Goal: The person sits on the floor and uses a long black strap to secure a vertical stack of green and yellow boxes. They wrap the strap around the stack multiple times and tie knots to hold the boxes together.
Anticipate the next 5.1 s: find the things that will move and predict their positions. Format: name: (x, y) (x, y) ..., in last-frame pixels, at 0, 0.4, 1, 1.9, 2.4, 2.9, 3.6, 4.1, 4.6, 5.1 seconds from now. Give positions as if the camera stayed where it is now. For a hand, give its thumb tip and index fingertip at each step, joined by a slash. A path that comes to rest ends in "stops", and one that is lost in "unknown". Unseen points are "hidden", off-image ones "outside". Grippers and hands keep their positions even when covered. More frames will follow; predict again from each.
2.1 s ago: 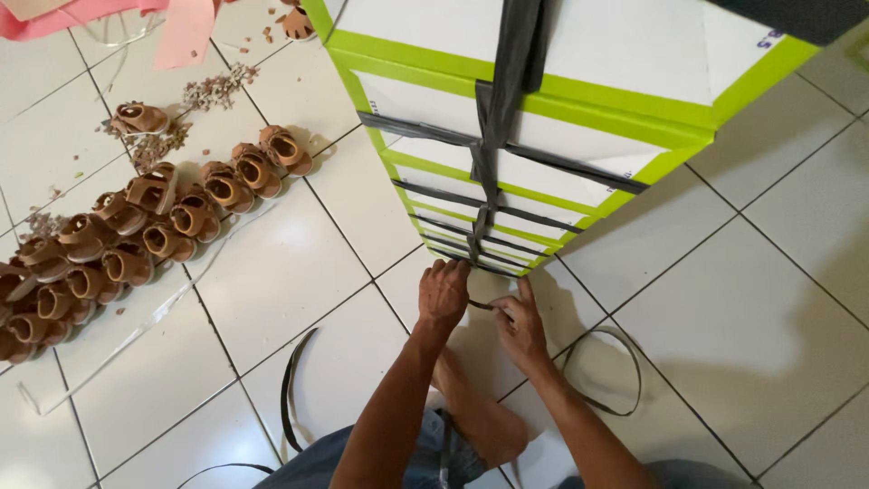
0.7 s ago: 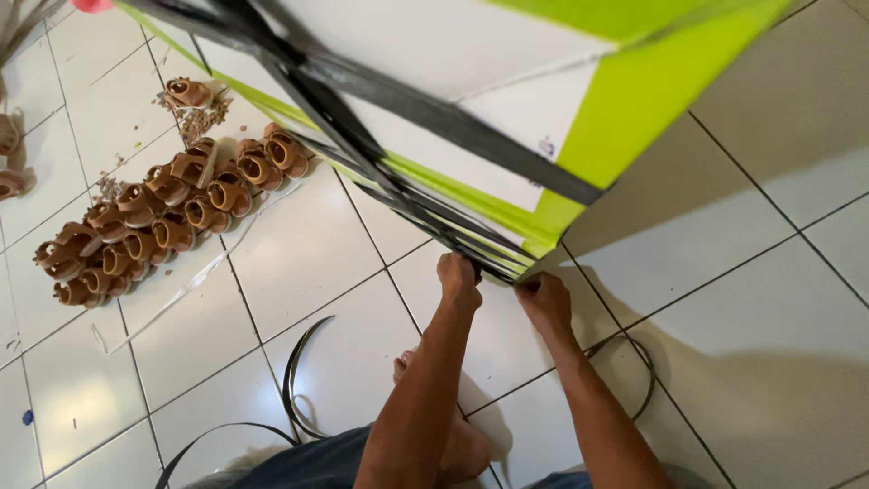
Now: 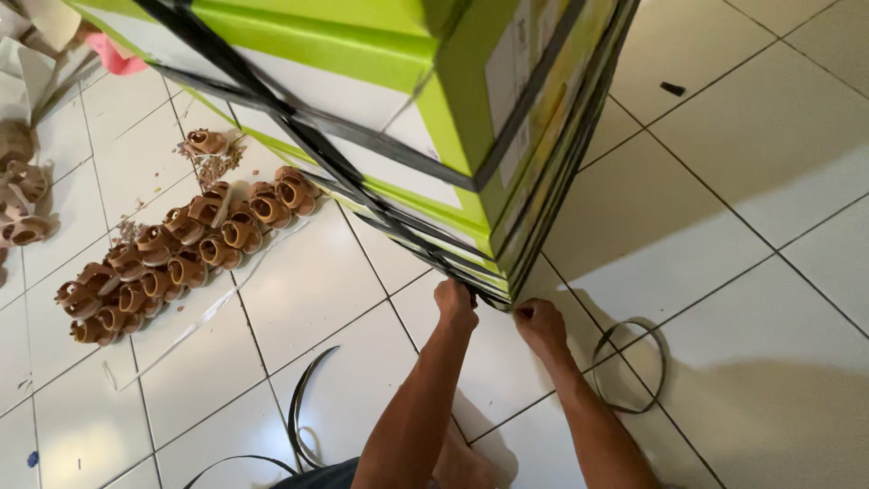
stack of green and yellow boxes: (434, 136) (435, 109) (410, 104) (387, 114) (380, 120) (373, 125) (380, 114) (405, 133) (442, 124) (520, 94)
long black strap: (521, 311) (520, 308) (515, 307) (514, 302) (530, 275) (533, 274) (609, 170) (625, 207) (651, 314) (794, 341)
left hand: (460, 266)/(464, 280) (456, 262)/(459, 274) (448, 259)/(454, 271) (439, 263)/(441, 277) (428, 260)/(429, 268) (428, 263)/(429, 271) (440, 304)/(432, 284) (489, 292)/(487, 255) (455, 284)/(460, 251) (733, 277)/(745, 275)
right hand: (511, 304)/(514, 304) (510, 303)/(523, 307) (500, 307)/(517, 310) (503, 297)/(516, 300) (529, 266)/(533, 264) (536, 272)/(537, 269) (620, 141)/(631, 103) (641, 158)/(636, 158) (642, 257)/(645, 239) (695, 284)/(705, 284)

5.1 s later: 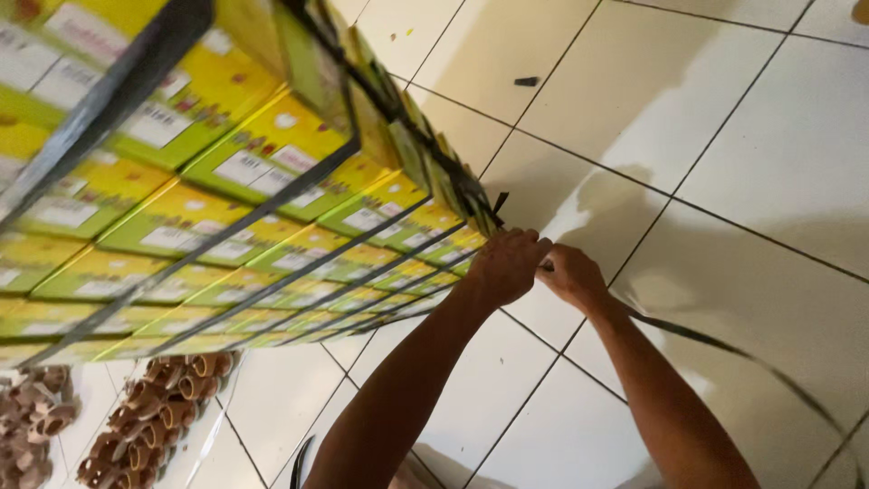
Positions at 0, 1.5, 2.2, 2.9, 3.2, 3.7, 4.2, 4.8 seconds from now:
stack of green and yellow boxes: (251, 204) (282, 205) (275, 210) (280, 197) (289, 206) (300, 187) (374, 154) (377, 117)
long black strap: (597, 299) (546, 272) (532, 266) (502, 201) (517, 208) (585, 188) (585, 188) (579, 200)
left hand: (531, 261)/(543, 254) (494, 231)/(496, 231) (494, 236)/(498, 233) (500, 249)/(499, 245) (510, 245)/(506, 240) (476, 337)/(474, 326) (331, 294)/(302, 265) (350, 282)/(343, 267)
right hand: (536, 269)/(548, 264) (522, 266)/(526, 264) (525, 262)/(531, 263) (497, 193)/(502, 194) (514, 206)/(519, 207) (532, 239)/(533, 227) (438, 273)/(426, 249) (416, 253)/(401, 230)

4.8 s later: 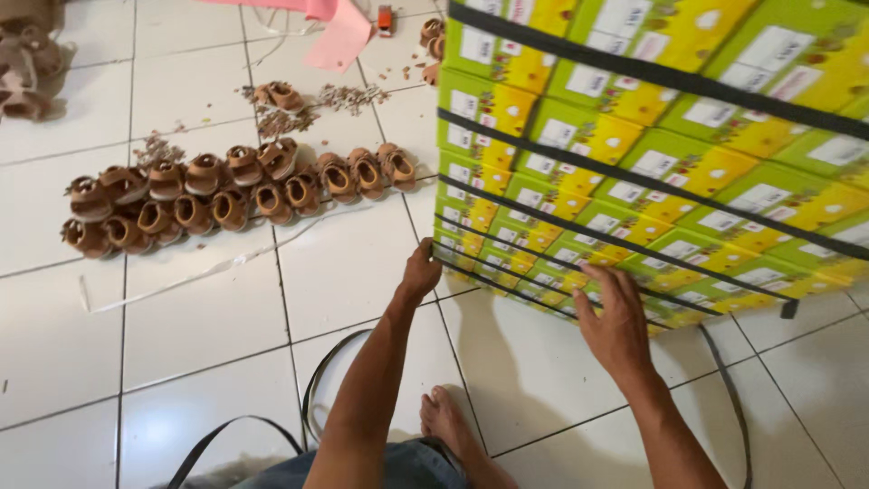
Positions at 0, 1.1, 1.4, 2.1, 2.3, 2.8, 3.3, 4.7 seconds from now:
stack of green and yellow boxes: (638, 163) (602, 214) (593, 224) (583, 228) (587, 226) (604, 216) (507, 176) (600, 206)
long black strap: (713, 353) (690, 345) (687, 345) (683, 348) (684, 347) (688, 358) (694, 310) (678, 441)
left hand: (441, 251)/(442, 232) (468, 312)/(464, 300) (464, 311)/(461, 305) (456, 309)/(452, 296) (453, 304)/(451, 286) (441, 310)/(446, 313) (412, 330)/(414, 329) (536, 300)/(516, 298)
right hand: (575, 294)/(583, 266) (508, 339)/(507, 342) (504, 327)/(503, 329) (507, 327)/(501, 328) (510, 331)/(505, 332) (502, 339)/(495, 339) (666, 308)/(685, 306) (643, 365)/(652, 368)

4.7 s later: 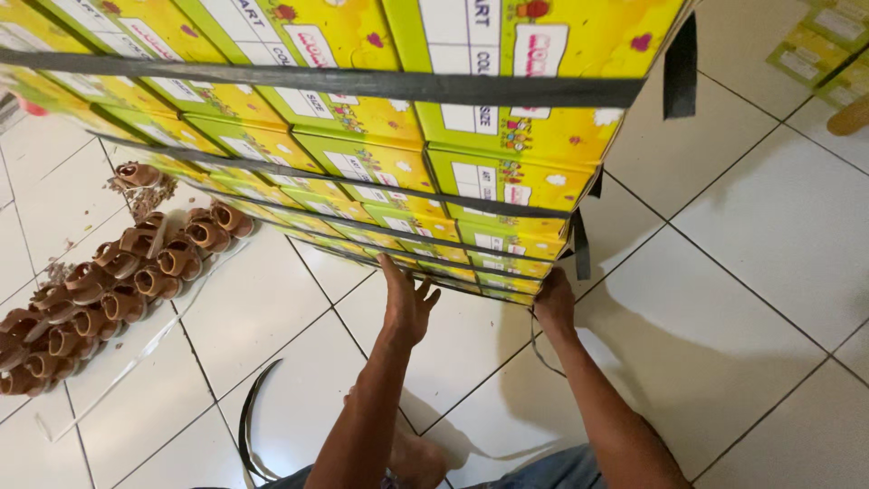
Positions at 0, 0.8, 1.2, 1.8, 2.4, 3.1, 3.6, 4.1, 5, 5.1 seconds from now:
stack of green and yellow boxes: (401, 143) (500, 146) (480, 183) (461, 219) (431, 232) (431, 221) (405, 204) (389, 288) stops
long black strap: (535, 333) (459, 382) (438, 384) (497, 329) (484, 350) (447, 383) (445, 400) (479, 446) (477, 382) (466, 391)
left hand: (380, 257)/(390, 258) (369, 202)/(404, 210) (400, 294)/(398, 256) (458, 323)/(415, 267) (440, 316)/(430, 289) (444, 319)/(419, 266) (437, 316)/(431, 279) (408, 399)/(387, 355) (472, 386)/(471, 370) (454, 369)/(445, 335)
right hand: (530, 268)/(542, 266) (481, 312)/(502, 286) (464, 315)/(470, 309) (524, 316)/(517, 328) (494, 338)/(505, 358) (450, 377)/(454, 385) (439, 387)/(451, 393) (478, 436)/(488, 434) (496, 358)/(495, 367) (501, 363)/(505, 357)

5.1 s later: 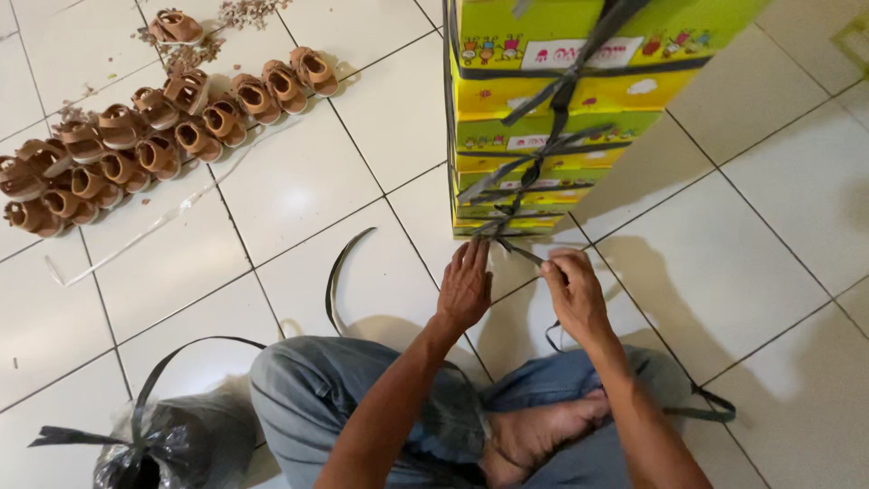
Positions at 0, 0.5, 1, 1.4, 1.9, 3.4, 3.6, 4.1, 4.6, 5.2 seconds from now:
stack of green and yellow boxes: (557, 115) (564, 112) (566, 116) (566, 118) (542, 141) stops
long black strap: (540, 264) (528, 265) (513, 261) (509, 260) (506, 254) (503, 299) (508, 302) (502, 315) (505, 305) (480, 296)
left hand: (489, 275)/(486, 242) (490, 271)/(494, 235) (488, 277)/(491, 246) (480, 276)/(483, 247) (489, 252)/(479, 250) (515, 377)/(524, 379) (468, 289)/(484, 290) (455, 296)/(475, 300) (493, 248)/(484, 247) (522, 356)/(523, 346)
right hand: (547, 265)/(549, 264) (530, 254)/(536, 242) (509, 259)/(502, 237) (510, 258)/(508, 240) (501, 257)/(510, 240) (507, 330)/(491, 335) (478, 423)/(473, 425) outside (543, 287)/(543, 276) (504, 271)/(497, 253)

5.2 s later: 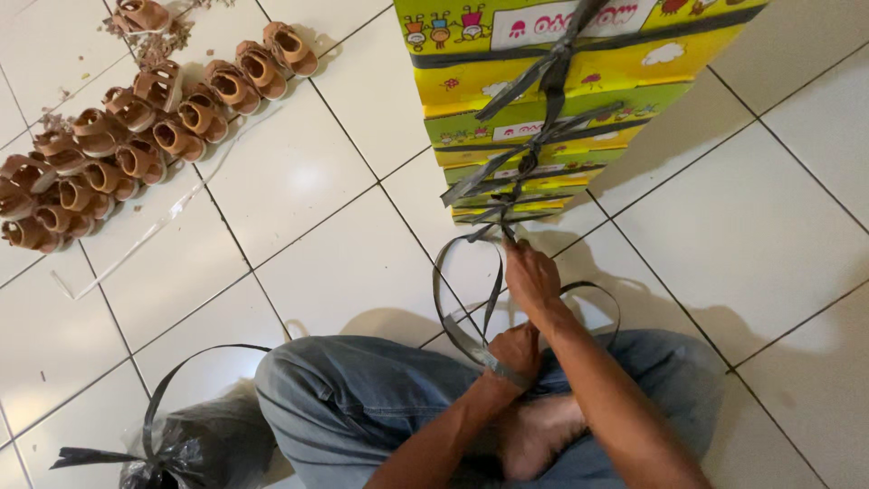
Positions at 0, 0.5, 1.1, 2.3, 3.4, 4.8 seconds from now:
stack of green and yellow boxes: (543, 109) (543, 109) (549, 65) (551, 71) (540, 76) (540, 76)
long black strap: (489, 278) (494, 268) (527, 274) (522, 247) (499, 258) (523, 279)
left hand: (537, 338)/(537, 327) (467, 421)/(486, 405) (507, 236)/(501, 193) (493, 238)/(504, 203) (484, 273)/(495, 283) (456, 458)/(470, 451)
right hand: (512, 252)/(504, 232) (525, 245)/(525, 244) (560, 242)/(559, 247) (534, 210)/(539, 196) (506, 245)/(508, 237) (526, 269)/(500, 267)

